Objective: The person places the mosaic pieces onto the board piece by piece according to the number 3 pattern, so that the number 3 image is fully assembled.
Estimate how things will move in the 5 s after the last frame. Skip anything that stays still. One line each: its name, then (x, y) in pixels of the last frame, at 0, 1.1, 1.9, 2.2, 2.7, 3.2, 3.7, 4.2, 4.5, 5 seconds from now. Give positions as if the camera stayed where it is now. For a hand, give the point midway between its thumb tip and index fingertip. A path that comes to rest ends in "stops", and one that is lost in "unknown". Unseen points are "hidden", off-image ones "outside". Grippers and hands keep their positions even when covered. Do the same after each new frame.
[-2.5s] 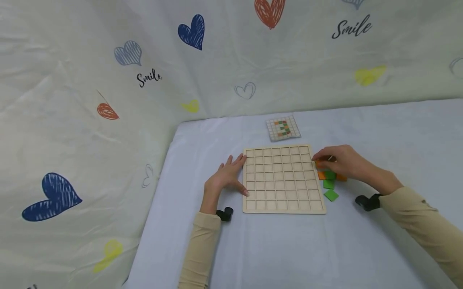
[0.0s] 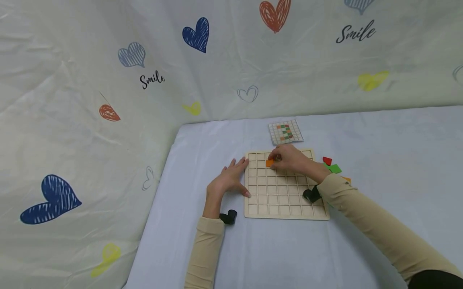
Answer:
green square tile: (323, 167) (323, 167) (323, 167) (323, 167) (324, 167) (323, 167) (323, 166) (314, 163) (309, 163) (298, 161)
right hand: (276, 164) (292, 164) (327, 170) (332, 170) (329, 170) (327, 170) (329, 166) (321, 164) (316, 163) (305, 161)

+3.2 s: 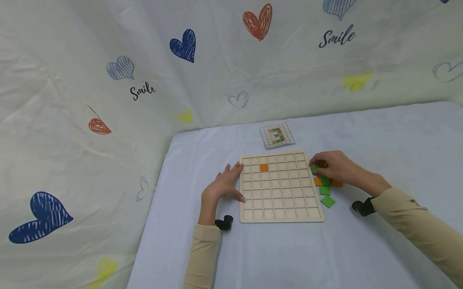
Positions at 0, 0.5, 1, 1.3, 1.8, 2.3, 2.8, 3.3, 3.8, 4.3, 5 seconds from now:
green square tile: (315, 169) (314, 168) (306, 165) (301, 166) (290, 164) (279, 164) (274, 166) stops
right hand: (318, 171) (320, 167) (313, 165) (307, 165) (297, 163) (286, 164) (281, 166) (281, 167) (281, 167) (290, 165) (315, 162)

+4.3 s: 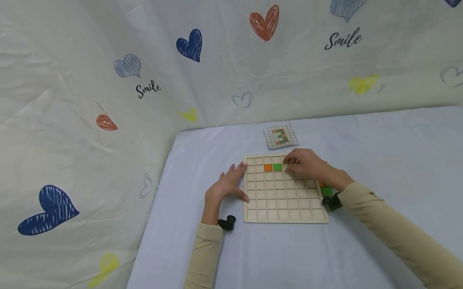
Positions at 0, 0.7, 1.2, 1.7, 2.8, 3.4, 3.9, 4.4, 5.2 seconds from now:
red quarter-circle tile: hidden hidden (322, 163) (320, 163) (317, 163) (304, 164) (292, 165) (287, 167) (287, 167)
right hand: (292, 166) (318, 164) (328, 164) (328, 165) (322, 163) (309, 165) (295, 166) stops

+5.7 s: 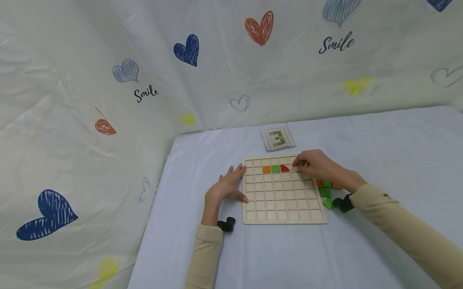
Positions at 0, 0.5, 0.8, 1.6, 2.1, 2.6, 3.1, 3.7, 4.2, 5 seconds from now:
green square tile: (327, 184) (327, 184) (327, 184) (327, 182) (322, 175) (313, 173) (304, 174) (293, 175) (288, 175) (286, 176)
right hand: (303, 168) (318, 172) (324, 176) (330, 184) (327, 174) (320, 172) (311, 173) (300, 175) (295, 175) (293, 177)

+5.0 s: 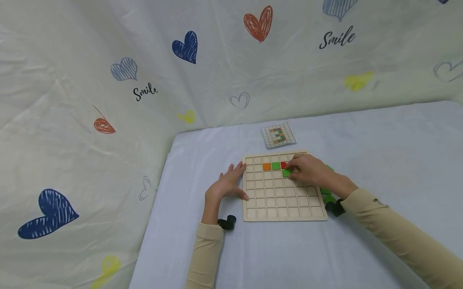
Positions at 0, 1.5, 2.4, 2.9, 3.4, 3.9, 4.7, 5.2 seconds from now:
orange square tile: (322, 181) (322, 181) (321, 180) (319, 176) (312, 174) (299, 177) (289, 181) (289, 181)
right hand: (294, 175) (327, 172) (324, 181) (324, 177) (318, 175) (305, 179) (295, 183) (296, 183)

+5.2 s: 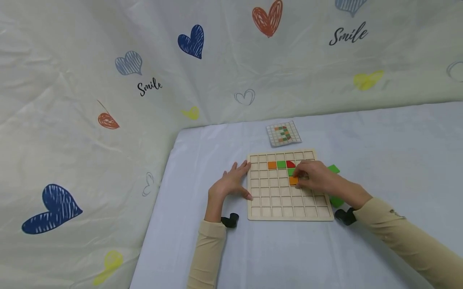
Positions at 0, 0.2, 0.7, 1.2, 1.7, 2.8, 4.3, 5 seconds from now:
green square tile: (333, 169) (333, 169) (333, 169) (333, 169) (333, 169) (333, 170) (312, 172) (295, 175)
right hand: (301, 183) (302, 183) (309, 182) (323, 180) (334, 177) (338, 173) (320, 175) (303, 177)

